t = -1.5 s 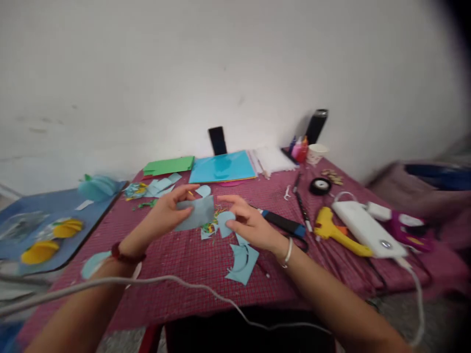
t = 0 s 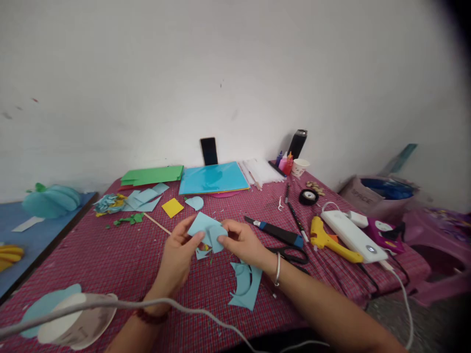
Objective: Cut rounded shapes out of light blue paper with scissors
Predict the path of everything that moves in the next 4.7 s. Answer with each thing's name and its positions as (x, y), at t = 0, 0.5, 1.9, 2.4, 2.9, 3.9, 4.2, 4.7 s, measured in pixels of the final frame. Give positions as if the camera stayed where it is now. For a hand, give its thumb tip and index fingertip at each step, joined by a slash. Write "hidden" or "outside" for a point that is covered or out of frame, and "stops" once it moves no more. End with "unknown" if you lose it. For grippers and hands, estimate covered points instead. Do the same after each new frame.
light blue paper sheet: (204, 227) (209, 232) (218, 237) (218, 237) (219, 238) (212, 230) stops
rounded light blue paper template: (216, 236) (218, 245) (223, 246) (224, 246) (223, 247) hidden hidden hidden
left hand: (206, 232)/(197, 218) (211, 242)/(210, 238) (219, 240)/(225, 242) (220, 240)/(223, 244) (218, 238)/(221, 241) (208, 232)/(212, 230) (208, 232)/(211, 233) (208, 233)/(208, 235)

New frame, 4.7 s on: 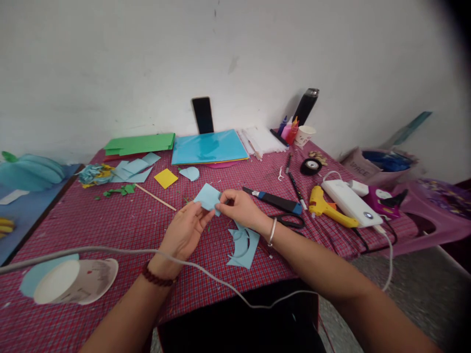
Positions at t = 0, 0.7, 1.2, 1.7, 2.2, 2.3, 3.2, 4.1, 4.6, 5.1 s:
light blue paper sheet: (208, 198) (213, 200) (212, 200) (213, 201) (212, 209) (213, 209) (219, 201) (218, 198) (214, 195) (214, 195)
left hand: (204, 202)/(204, 204) (209, 204)/(210, 203) (211, 204)/(208, 204) (210, 206)/(208, 209) (221, 217)/(214, 220) (221, 217)/(215, 220) (212, 204)/(211, 216) (209, 201)/(208, 209) (203, 200)/(204, 206) (203, 200)/(205, 207)
right hand: (217, 206)/(222, 210) (218, 205)/(220, 202) (216, 206)/(221, 203) (215, 204)/(219, 205) (213, 210)/(219, 211) (213, 210)/(219, 210) (217, 198)/(228, 203) (218, 196)/(218, 200) (214, 203)/(212, 202) (215, 204)/(215, 202)

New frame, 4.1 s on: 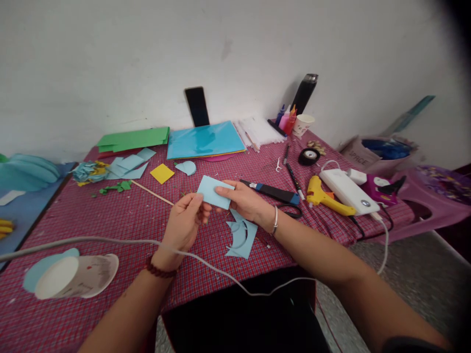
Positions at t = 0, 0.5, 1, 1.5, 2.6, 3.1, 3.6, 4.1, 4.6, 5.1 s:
light blue paper sheet: (214, 191) (209, 188) (210, 188) (210, 188) (206, 190) (187, 186) (176, 182) (163, 150) (175, 178) (193, 185)
black scissors: (288, 210) (288, 210) (288, 210) (288, 210) (288, 210) (270, 215) (272, 217) (290, 211) (243, 227) (247, 233)
left hand: (204, 194)/(205, 203) (199, 193)/(201, 200) (198, 193)/(201, 201) (198, 194)/(202, 202) (212, 198)/(211, 204) (196, 193)/(192, 199) (185, 191)/(183, 197) (180, 162)/(177, 167) (191, 184)/(185, 184) (208, 192)/(203, 191)
right hand: (214, 189)/(215, 193) (210, 196)/(209, 196) (211, 197)/(211, 196) (211, 197)/(211, 195) (208, 198)/(211, 202) (275, 231)/(265, 211) (290, 223)/(269, 209) (294, 219)/(279, 199) (262, 252)/(225, 211) (252, 258)/(226, 219)

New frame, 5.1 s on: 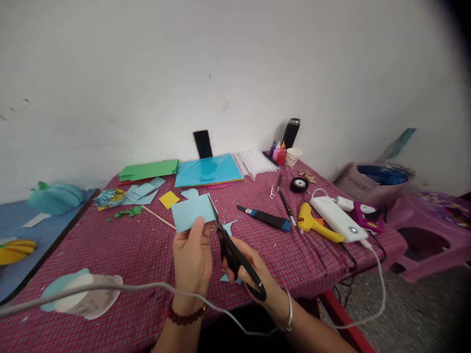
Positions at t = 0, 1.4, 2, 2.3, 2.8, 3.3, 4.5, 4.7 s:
light blue paper sheet: (194, 212) (196, 212) (196, 212) (196, 212) (196, 212) (197, 211) (206, 215) (209, 216)
black scissors: (232, 251) (232, 249) (232, 250) (231, 250) (231, 250) (233, 250) (240, 249) (241, 249)
left hand: (205, 217)/(201, 217) (208, 216)/(204, 212) (209, 216)/(205, 216) (209, 217)/(204, 216) (208, 216)/(205, 216) (209, 217)/(205, 219) (217, 221)/(214, 221) (219, 222)/(217, 223)
right hand: (236, 274)/(219, 241) (236, 270)/(222, 239) (236, 271)/(221, 240) (237, 269)/(221, 240) (235, 268)/(221, 242) (236, 267)/(223, 242) (244, 268)/(231, 240) (245, 266)/(231, 240)

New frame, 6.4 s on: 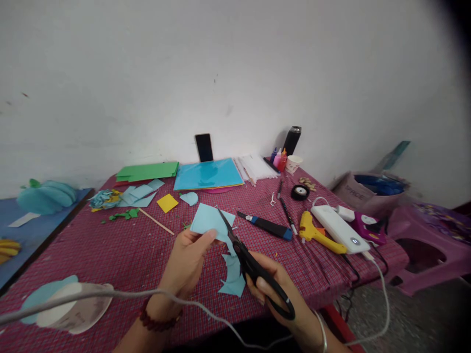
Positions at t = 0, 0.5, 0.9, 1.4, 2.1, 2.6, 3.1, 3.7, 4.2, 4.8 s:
light blue paper sheet: (211, 223) (210, 221) (202, 224) (193, 227) (217, 242) (220, 243) (218, 245) (216, 254) (218, 257) (212, 274)
black scissors: (248, 262) (250, 264) (245, 265) (238, 266) (252, 263) (256, 265) (255, 266) (260, 268) (262, 269) (270, 279)
left hand: (219, 230)/(219, 231) (217, 231)/(218, 233) (206, 235)/(207, 236) (195, 238)/(200, 238) (223, 255)/(225, 259) (226, 255)/(229, 263) (223, 257)/(225, 266) (223, 263)/(222, 275) (222, 269)/(224, 278) (210, 290)/(206, 296)
right hand: (258, 281)/(237, 259) (261, 283)/(239, 262) (255, 286)/(236, 268) (246, 286)/(230, 263) (268, 282)/(237, 256) (272, 284)/(244, 261) (269, 283)/(245, 263) (269, 289)/(247, 265) (270, 290)/(249, 265) (279, 301)/(253, 272)

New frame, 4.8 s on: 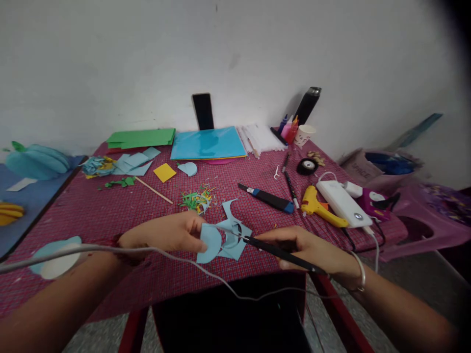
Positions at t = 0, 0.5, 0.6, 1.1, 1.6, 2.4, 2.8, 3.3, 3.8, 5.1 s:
light blue paper sheet: (210, 242) (210, 248) (210, 247) (213, 246) (215, 247) (214, 258) (214, 262) (215, 263) (215, 263) (209, 237)
black scissors: (269, 248) (274, 241) (275, 242) (274, 249) (264, 247) (269, 249) (268, 246) (268, 247) (267, 248) (252, 216)
left hand: (208, 256)/(204, 262) (205, 260)/(203, 266) (206, 259)/(205, 265) (208, 260)/(207, 265) (212, 259)/(210, 267) (210, 272)/(206, 278) (211, 274)/(206, 278) (213, 277)/(209, 280) (211, 277)/(208, 280) (213, 245)/(223, 249)
right hand: (277, 268)/(252, 241) (280, 262)/(258, 238) (284, 261)/(259, 236) (289, 273)/(257, 244) (278, 267)/(251, 245) (286, 268)/(256, 248) (284, 261)/(254, 247) (281, 265)/(252, 247) (279, 264)/(252, 247) (259, 224)/(250, 215)

